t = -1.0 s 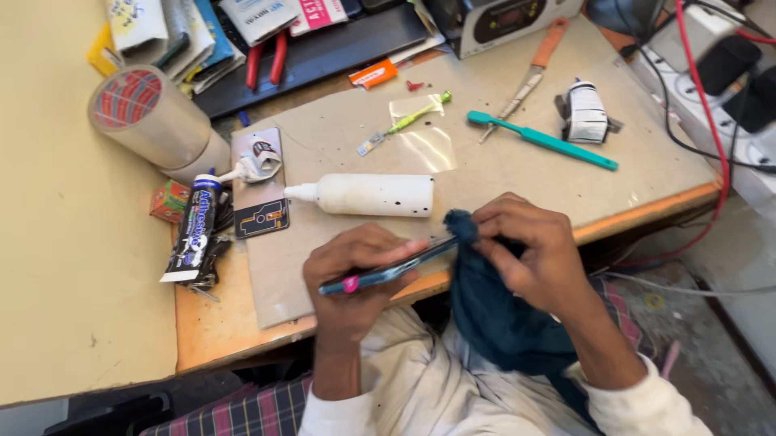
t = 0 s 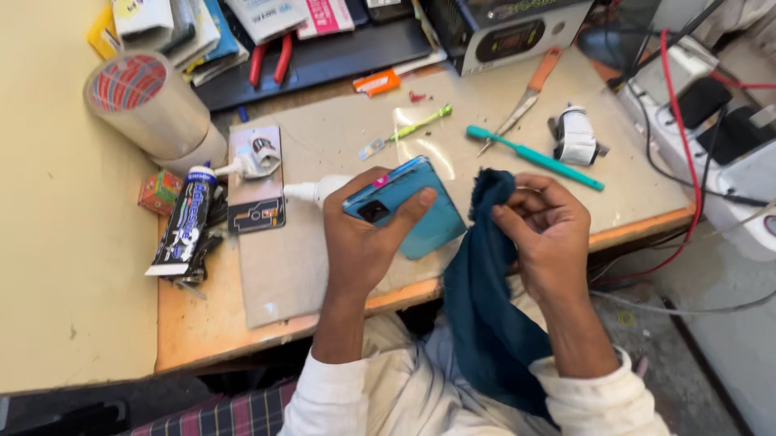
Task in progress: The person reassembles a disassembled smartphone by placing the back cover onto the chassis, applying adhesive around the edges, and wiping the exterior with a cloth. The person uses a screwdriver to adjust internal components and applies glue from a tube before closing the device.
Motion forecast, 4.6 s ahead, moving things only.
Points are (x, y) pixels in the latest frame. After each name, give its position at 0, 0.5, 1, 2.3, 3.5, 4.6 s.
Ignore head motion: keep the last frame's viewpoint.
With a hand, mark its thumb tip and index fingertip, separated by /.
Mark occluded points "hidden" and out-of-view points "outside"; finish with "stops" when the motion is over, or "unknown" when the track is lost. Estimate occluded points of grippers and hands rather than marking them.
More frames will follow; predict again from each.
light blue smartphone: (410, 208) (407, 199) (418, 198) (448, 193) (472, 184) (480, 181)
dark teal cloth: (489, 303) (468, 307) (469, 296) (497, 279) (504, 260) (504, 227)
left hand: (429, 194)/(417, 183) (399, 165)/(389, 163) (408, 158)/(394, 169) (459, 159)/(443, 152) (477, 186)/(464, 179) (478, 195)/(472, 178)
right hand: (494, 215)/(501, 189) (457, 205)/(454, 189) (452, 209)/(463, 170) (465, 195)/(464, 187) (480, 199)/(476, 184) (497, 188)/(496, 172)

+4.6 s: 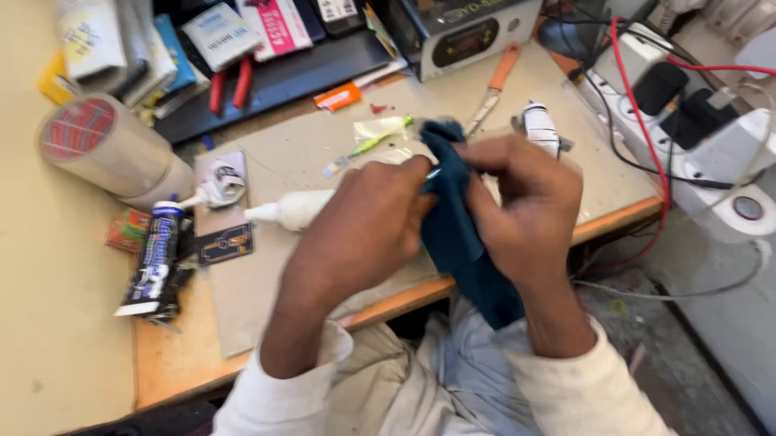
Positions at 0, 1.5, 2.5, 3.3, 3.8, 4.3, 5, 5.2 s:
light blue smartphone: (430, 194) (389, 237) (413, 209) (424, 219) (356, 235) (398, 231) (391, 223) (372, 236)
dark teal cloth: (463, 236) (468, 289) (484, 263) (481, 299) (455, 291) (463, 300) (455, 267) (458, 295)
left hand: (430, 208)/(423, 192) (360, 259)/(357, 242) (418, 211)/(412, 190) (415, 223)/(407, 199) (350, 237)/(326, 195) (409, 228)/(406, 201) (407, 214)/(398, 192) (364, 230)/(358, 208)
right hand: (453, 197)/(449, 182) (467, 225)/(472, 199) (476, 199)/(477, 178) (480, 211)/(477, 191) (434, 242)/(425, 226) (450, 237)/(441, 221) (443, 219)/(441, 201) (439, 251)/(428, 232)

